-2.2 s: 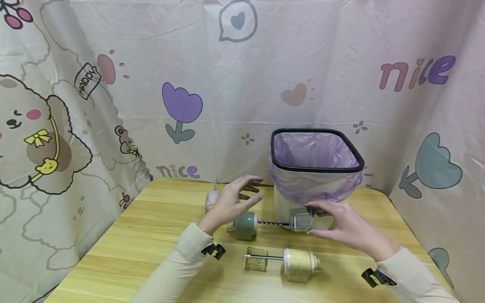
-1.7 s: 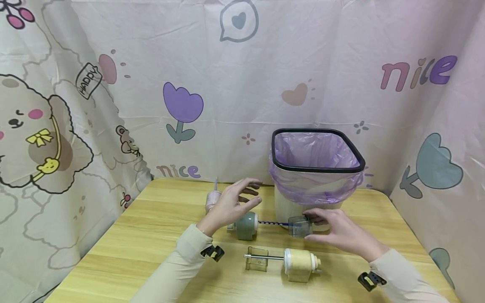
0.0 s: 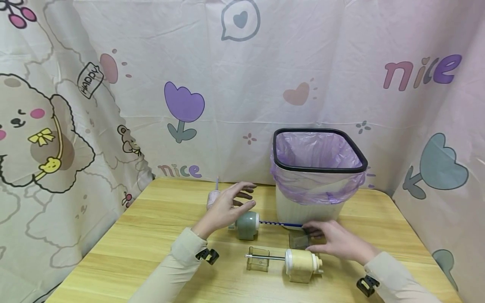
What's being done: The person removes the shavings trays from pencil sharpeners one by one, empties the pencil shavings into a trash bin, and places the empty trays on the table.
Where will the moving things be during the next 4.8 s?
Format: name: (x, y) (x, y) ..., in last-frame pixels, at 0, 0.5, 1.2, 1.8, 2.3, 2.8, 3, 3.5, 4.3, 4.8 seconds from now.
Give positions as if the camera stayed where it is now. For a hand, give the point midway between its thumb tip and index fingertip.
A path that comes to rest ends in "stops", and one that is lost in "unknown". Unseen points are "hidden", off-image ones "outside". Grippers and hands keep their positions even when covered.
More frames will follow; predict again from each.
left hand: (251, 196) (248, 195) (237, 188) (231, 187) (224, 185) (217, 186) (215, 187) (213, 192) (213, 199) (213, 200)
right hand: (302, 241) (305, 245) (307, 247) (309, 247) (313, 241) (316, 234) (316, 233) (310, 233) (297, 236) (287, 239)

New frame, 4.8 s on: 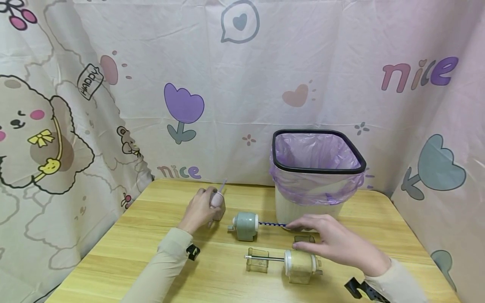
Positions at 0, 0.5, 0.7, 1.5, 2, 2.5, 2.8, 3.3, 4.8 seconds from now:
pink pencil sharpener with pencil: (217, 204) (216, 203) (215, 203) (213, 196) (224, 201) (234, 209) (243, 217) (255, 226) (265, 231)
clear pinkish shavings tray: hidden hidden hidden (223, 202) (234, 208) (244, 217) (254, 226) (266, 238) (273, 244)
left hand: (213, 201) (209, 202) (207, 204) (206, 195) (216, 197) (228, 206) (239, 214) (251, 224) (262, 230)
right hand: (287, 240) (284, 241) (282, 242) (275, 240) (273, 235) (273, 231) (271, 231) (270, 233) (271, 242)

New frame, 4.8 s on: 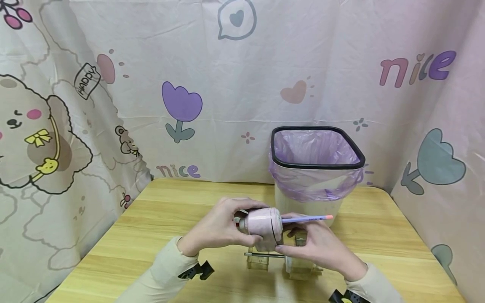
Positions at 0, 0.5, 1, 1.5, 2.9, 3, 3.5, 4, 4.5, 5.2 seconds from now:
pink pencil sharpener with pencil: (264, 227) (263, 227) (260, 228) (252, 227) (233, 220) (230, 219) (224, 214) (218, 210) (210, 205) (202, 207)
clear pinkish shavings tray: (273, 241) (273, 241) (273, 240) (277, 234) (279, 231) (280, 231) (283, 230) (287, 230) (290, 230) (292, 229)
left hand: (261, 227) (261, 228) (258, 228) (251, 225) (231, 217) (230, 216) (224, 213) (215, 209) (205, 206) (195, 207)
right hand: (271, 238) (271, 239) (273, 238) (277, 235) (285, 234) (285, 234) (289, 233) (292, 233) (296, 232) (298, 231)

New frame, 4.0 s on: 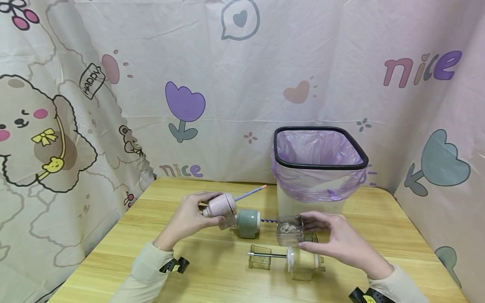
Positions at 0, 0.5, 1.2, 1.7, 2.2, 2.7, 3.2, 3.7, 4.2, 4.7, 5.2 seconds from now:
pink pencil sharpener with pencil: (222, 210) (213, 205) (205, 207) (204, 209) (204, 210) (200, 212) stops
clear pinkish shavings tray: (289, 230) (292, 230) (294, 229) (296, 229) (301, 227) (309, 221) (325, 211) (340, 190) (347, 158) (342, 144) (338, 142)
left hand: (218, 208) (208, 206) (198, 207) (196, 209) (197, 210) (199, 203) (230, 182) (267, 167) (279, 161) stops
right hand: (295, 233) (298, 232) (300, 231) (302, 231) (307, 229) (316, 225) (332, 213) (348, 192) (355, 163) (352, 145) (346, 141)

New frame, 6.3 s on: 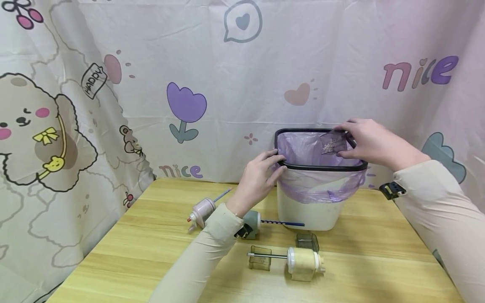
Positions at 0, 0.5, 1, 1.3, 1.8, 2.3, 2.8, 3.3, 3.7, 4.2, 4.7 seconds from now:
clear pinkish shavings tray: (334, 142) (336, 143) (335, 144) (333, 144) (333, 145) (334, 145) (333, 145) (329, 146) (323, 151) (306, 168) (288, 182)
left hand: (282, 164) (282, 164) (282, 164) (282, 164) (282, 164) (282, 163) (275, 163) (261, 169) (251, 171) (239, 178) (230, 183)
right hand: (334, 142) (333, 143) (331, 145) (329, 138) (331, 139) (335, 144) (333, 143) (329, 144) (323, 153) (309, 172) (291, 188)

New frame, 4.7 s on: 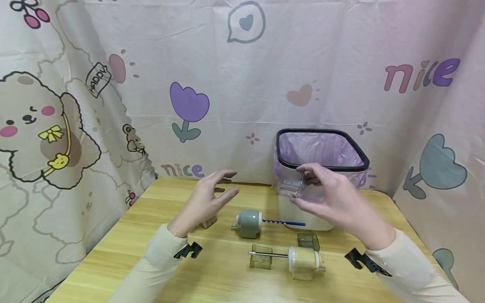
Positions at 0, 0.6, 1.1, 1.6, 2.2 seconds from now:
clear pinkish shavings tray: (290, 182) (257, 205) (239, 218) (227, 228) hidden
left hand: (232, 182) (222, 189) (212, 197) (205, 201) unknown
right hand: (293, 187) (258, 209) (239, 223) (225, 232) unknown

